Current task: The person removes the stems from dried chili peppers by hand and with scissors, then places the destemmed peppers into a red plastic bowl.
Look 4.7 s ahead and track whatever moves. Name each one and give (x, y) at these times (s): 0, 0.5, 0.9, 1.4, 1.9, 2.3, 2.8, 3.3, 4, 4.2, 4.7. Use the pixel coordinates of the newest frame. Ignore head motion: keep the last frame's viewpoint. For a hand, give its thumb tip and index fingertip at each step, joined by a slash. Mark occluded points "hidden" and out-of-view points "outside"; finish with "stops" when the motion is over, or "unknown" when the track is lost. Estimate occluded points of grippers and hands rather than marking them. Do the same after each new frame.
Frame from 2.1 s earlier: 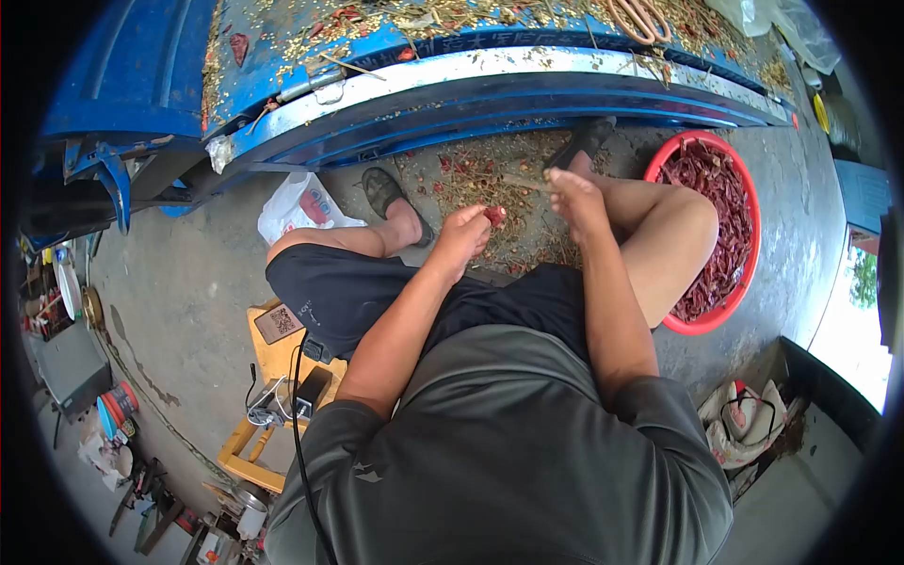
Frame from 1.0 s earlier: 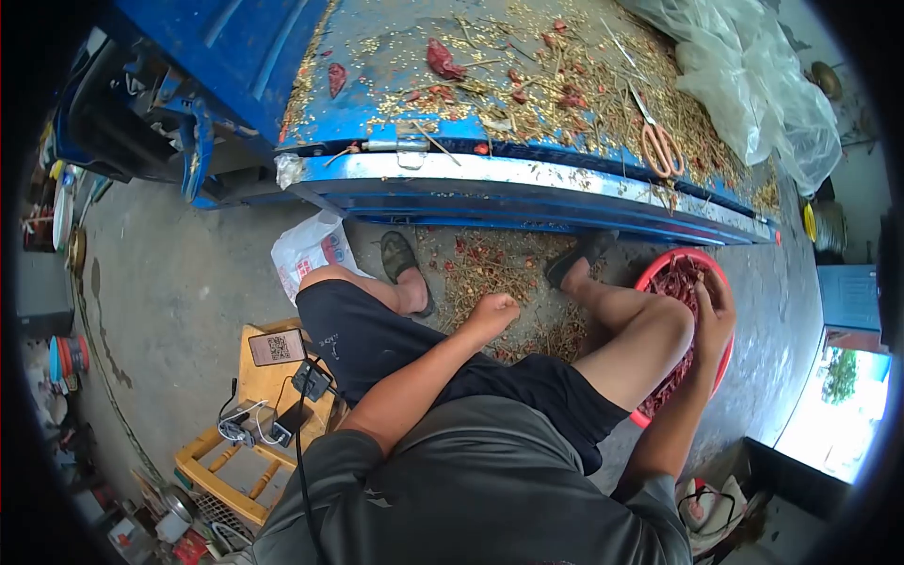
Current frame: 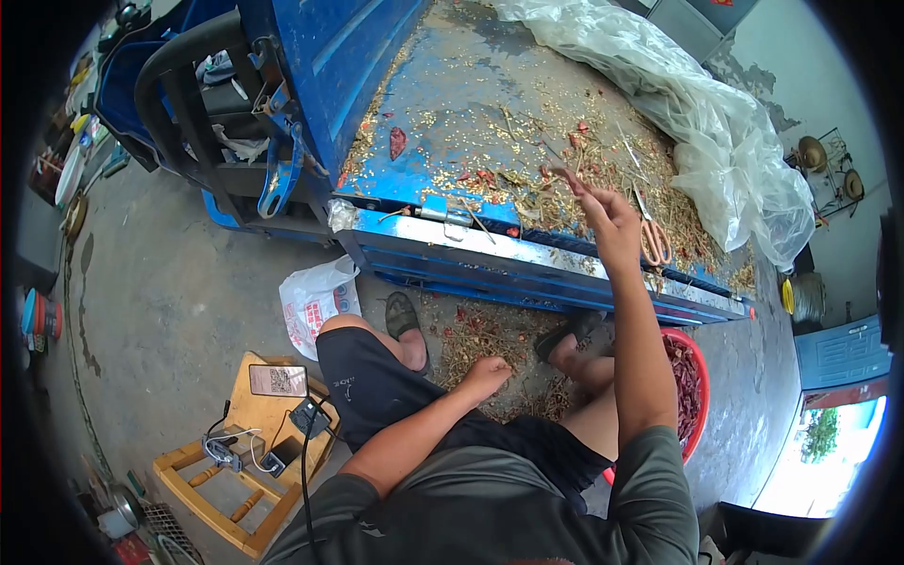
large dried red chili pepper: (572, 182) (518, 413) (475, 394) (479, 393) (472, 380) (488, 373) (487, 373) (496, 372) (523, 355) (520, 360) (508, 351)
left hand: (511, 373)/(510, 375) (511, 375)/(511, 377) (495, 359)/(498, 364) (496, 360)/(500, 364) (484, 349)/(491, 354) (497, 357)/(500, 366) (497, 364)/(499, 369) (507, 359)/(513, 368) (524, 353)/(522, 361) (519, 361)/(523, 368) (506, 356)/(511, 362)
right hand: (587, 200)/(587, 197) (536, 408)/(532, 404) (491, 390)/(486, 386) (503, 379)/(498, 374) (487, 361)/(491, 357) (505, 357)/(507, 363) (511, 355)/(505, 362) (515, 351)/(512, 357) (542, 340)/(535, 345) (534, 348)/(533, 359) (532, 349)/(533, 337)

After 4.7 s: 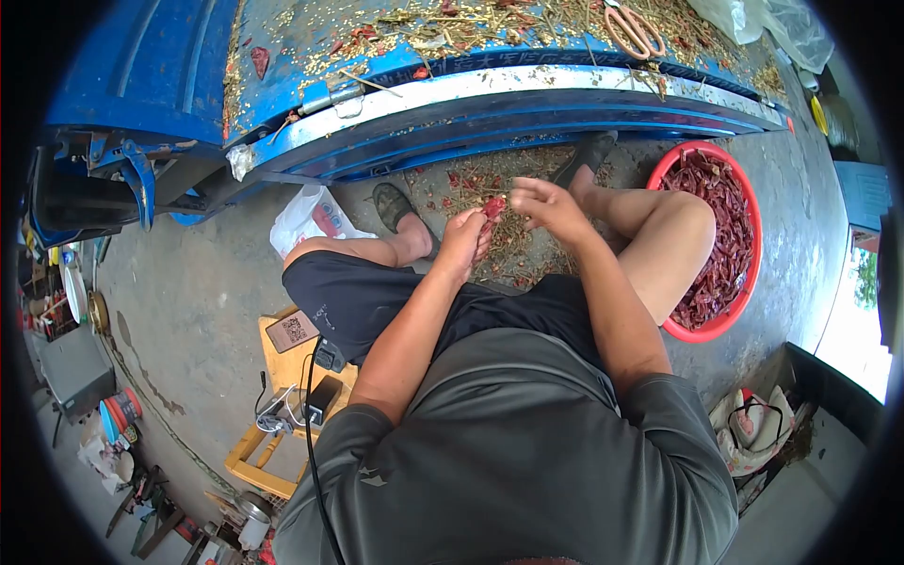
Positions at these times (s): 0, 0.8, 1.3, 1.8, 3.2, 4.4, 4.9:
pink-handled scissors: (630, 25) hidden hidden hidden hidden (649, 104) (556, 258)
short dried red chili pepper: (260, 61) (260, 61) (260, 61) (269, 82) (501, 252) (503, 235) (509, 236)
left hand: (486, 218)/(496, 223) (506, 224)/(513, 235) (480, 228)/(489, 237) (487, 229)/(496, 237) (498, 237)/(501, 250) (506, 231)/(511, 239) (512, 226)/(518, 232)
right hand: (518, 200)/(518, 184) (714, 177)/(727, 163) (242, 55)/(248, 39) (251, 72)/(252, 66) (509, 239)/(508, 240) (614, 136)/(623, 129) (547, 278)/(566, 269)

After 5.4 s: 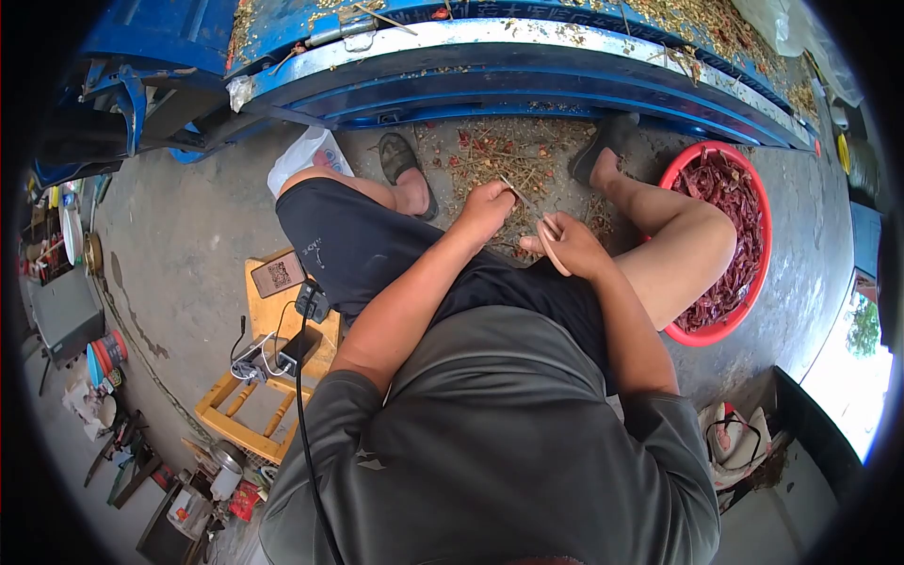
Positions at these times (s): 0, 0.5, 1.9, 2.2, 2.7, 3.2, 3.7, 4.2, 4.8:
pink-handled scissors: (541, 223) (542, 224) (747, 217) (764, 236) outside outside (711, 93) outside outside
left hand: (513, 195)/(522, 200) (516, 196)/(524, 203) (523, 209)/(525, 215) (533, 209)/(538, 215) (507, 197)/(514, 199) (513, 199)/(521, 201) (516, 201)/(521, 207) (517, 200)/(522, 206) (514, 192)/(520, 196)
right hand: (528, 238)/(548, 236) (526, 239)/(547, 241) (763, 221)/(754, 217) (766, 219)/(768, 222) outside outside (670, 101)/(681, 100) outside outside

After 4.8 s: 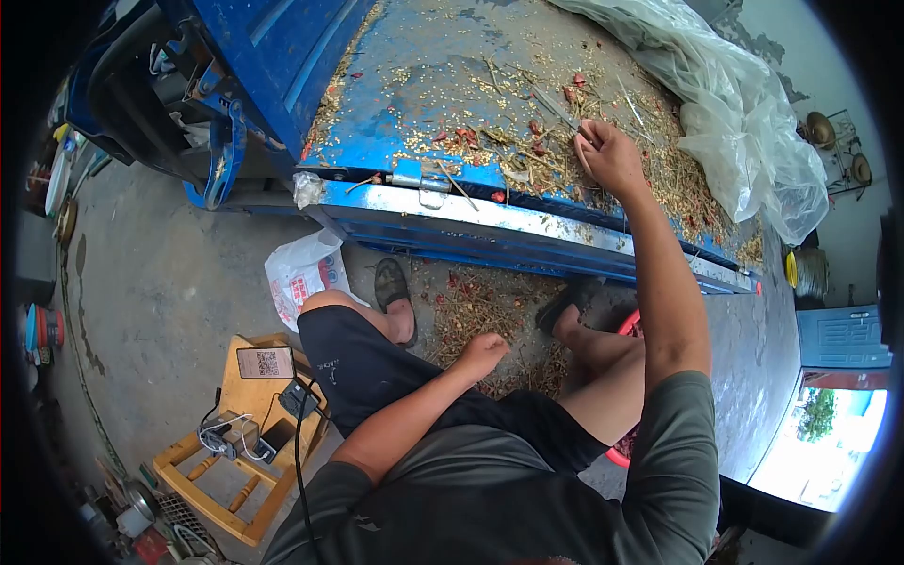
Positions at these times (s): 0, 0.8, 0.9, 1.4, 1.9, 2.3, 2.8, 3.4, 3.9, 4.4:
pink-handled scissors: (575, 130) (664, 273) (643, 292) (502, 364) (502, 348) (501, 344) (595, 336) (694, 390) (684, 407) (672, 415)
small red chili piece with stem: hidden (626, 274) (606, 296) hidden hidden hidden hidden hidden (668, 404) (661, 418)
left hand: (506, 345)/(509, 349) (504, 355)/(507, 360) (506, 356)/(509, 360) (500, 360)/(508, 363) (505, 349)/(507, 357) (498, 351)/(500, 363) (582, 335)/(581, 346) (678, 389)/(672, 385) (658, 403)/(656, 405) (655, 419)/(652, 415)
right hand: (578, 139)/(586, 134) (640, 282)/(639, 268) (612, 301)/(610, 291) (506, 377)/(510, 371) (502, 360)/(503, 359) (505, 357)/(510, 347) (595, 352)/(606, 345) (687, 401)/(696, 400) (676, 417)/(684, 415) (668, 424)/(676, 424)

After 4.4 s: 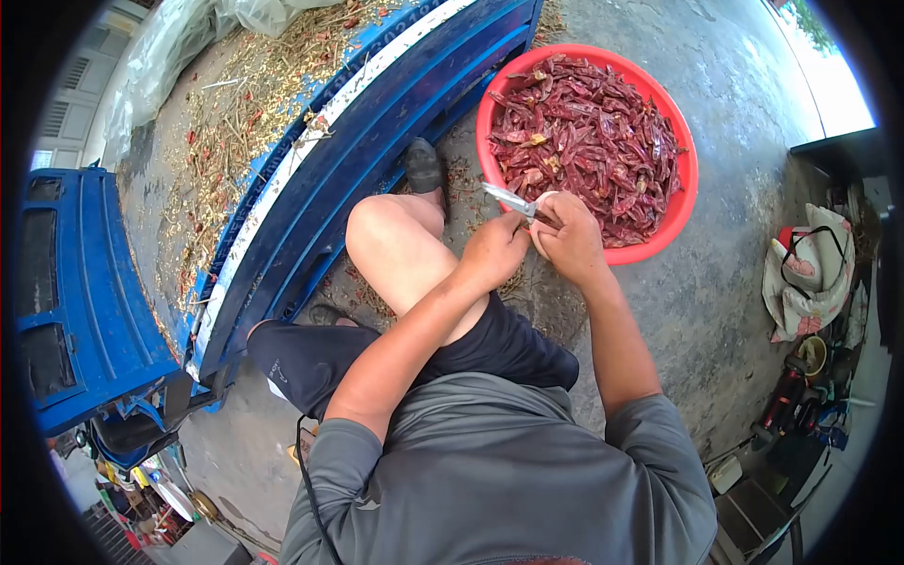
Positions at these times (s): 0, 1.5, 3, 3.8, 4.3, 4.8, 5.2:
pink-handled scissors: (528, 210) (562, 266) (580, 271) (587, 282) (589, 282) (593, 270) (598, 265)
small red chili piece with stem: (527, 223) (537, 234) (545, 243) (549, 246) (554, 239) (558, 241) (564, 241)
left hand: (524, 231)/(525, 225) (525, 248)/(527, 243) (530, 258)/(524, 255) (534, 257)/(535, 252) (537, 255)/(539, 250) (544, 255)/(544, 251) (549, 256)/(548, 252)
right hand: (540, 222)/(549, 212) (549, 280)/(558, 291) (572, 295)/(592, 295) (574, 300)/(595, 307) (585, 298)/(589, 309) (589, 283)/(590, 296) (587, 283)/(606, 291)

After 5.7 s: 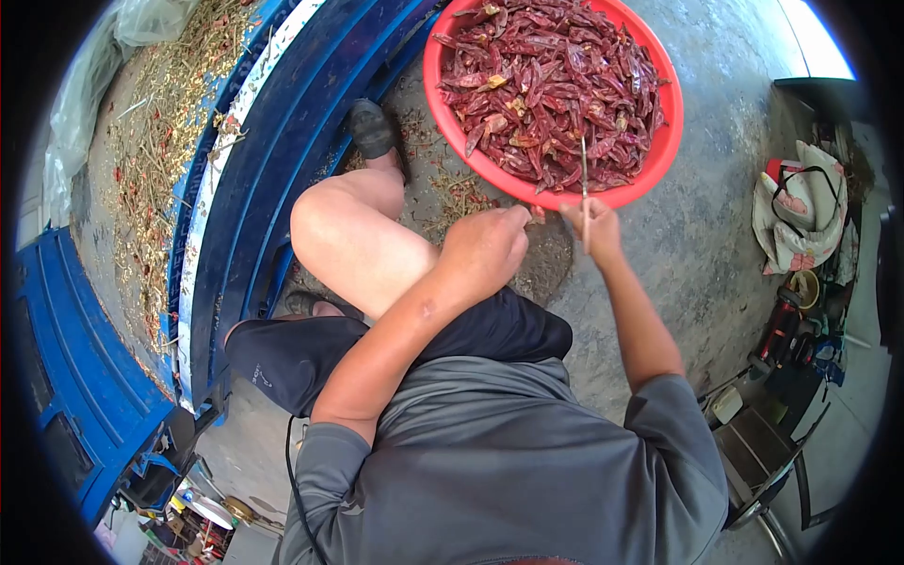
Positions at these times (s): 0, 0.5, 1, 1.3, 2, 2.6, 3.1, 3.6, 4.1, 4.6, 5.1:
pink-handled scissors: (585, 198) (511, 245) (511, 230) (512, 232) (511, 230) (510, 230) (515, 231) (532, 217) (478, 224) (321, 257) (197, 300)
small red chili piece with stem: (537, 215) (487, 219) (468, 224) (469, 227) (470, 230) (471, 232) (470, 234) (473, 239) (457, 252) (314, 280) (312, 325)
left hand: (517, 233)/(522, 224) (474, 241)/(475, 232) (453, 244)/(455, 235) (454, 247)/(456, 241) (453, 253)/(457, 244) (451, 254)/(457, 244) (451, 256)/(457, 247) (453, 259)/(457, 252) (442, 275)/(445, 263) (343, 311)/(341, 304) (318, 332)/(323, 329)
right hand: (563, 206)/(571, 217) (507, 250)/(519, 250) (512, 231)/(525, 228) (512, 234)/(524, 230) (508, 235)/(524, 234) (509, 232)/(524, 231) (513, 236)/(526, 236) (520, 225)/(530, 239) (466, 247)/(470, 235) (316, 292)/(321, 274) (205, 308)/(204, 299)

